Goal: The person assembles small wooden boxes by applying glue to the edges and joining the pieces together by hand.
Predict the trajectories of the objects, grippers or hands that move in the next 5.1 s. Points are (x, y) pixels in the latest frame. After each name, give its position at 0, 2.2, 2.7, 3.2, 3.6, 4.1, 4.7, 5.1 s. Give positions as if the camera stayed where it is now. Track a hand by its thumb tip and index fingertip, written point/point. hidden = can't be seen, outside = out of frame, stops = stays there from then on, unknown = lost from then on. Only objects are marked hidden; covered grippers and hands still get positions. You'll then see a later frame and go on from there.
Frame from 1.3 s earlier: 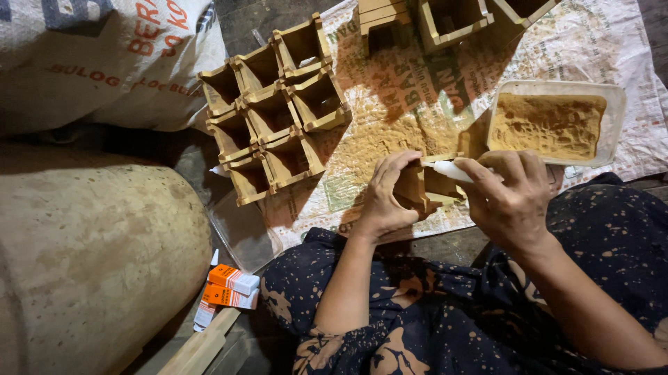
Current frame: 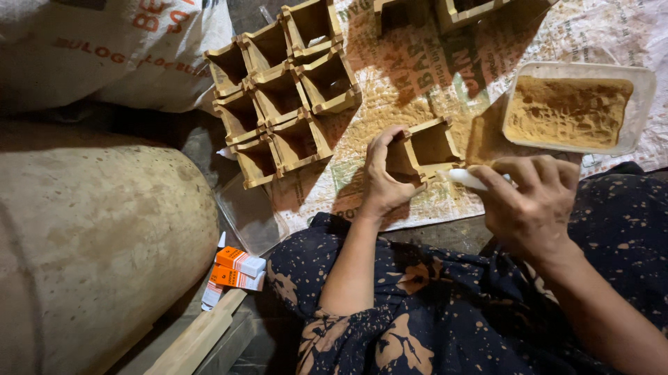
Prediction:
small slatted wooden box: (426, 151) (338, 133) stops
small slatted wooden box: (400, 10) (400, 10) outside (354, 161) (351, 198) (407, 198) (404, 177) (392, 179)
left hand: (430, 175)/(400, 128) (402, 25)/outside outside (335, 195)/(334, 179) (349, 227)/(350, 232) (387, 199)/(387, 178) (372, 172)/(370, 178) (380, 181)/(374, 174)

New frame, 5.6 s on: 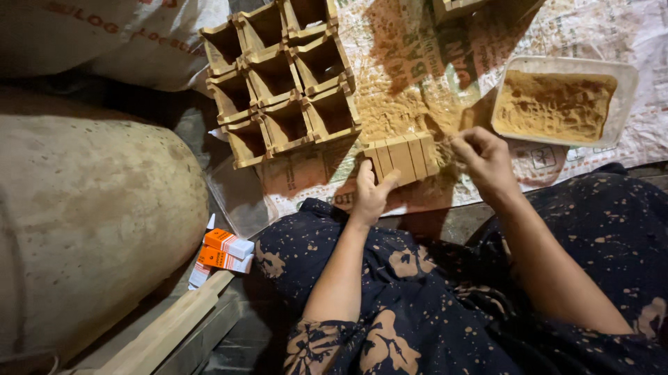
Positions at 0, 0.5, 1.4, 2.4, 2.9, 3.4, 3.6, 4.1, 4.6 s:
left hand: (385, 178)/(375, 167) (390, 168)/(389, 164) (405, 186)/(393, 177) (398, 188)/(382, 171) (402, 187)/(384, 172) (404, 186)/(387, 173) (404, 186)/(386, 174) (404, 190)/(386, 176) (407, 188)/(390, 172)
right hand: (451, 141)/(451, 141) (454, 144)/(455, 149) (438, 159)/(449, 143) (445, 141)/(443, 142) (426, 161)/(435, 140) (425, 156)/(433, 142) (425, 150)/(431, 136) (433, 138)/(432, 135) (432, 154)/(436, 146)

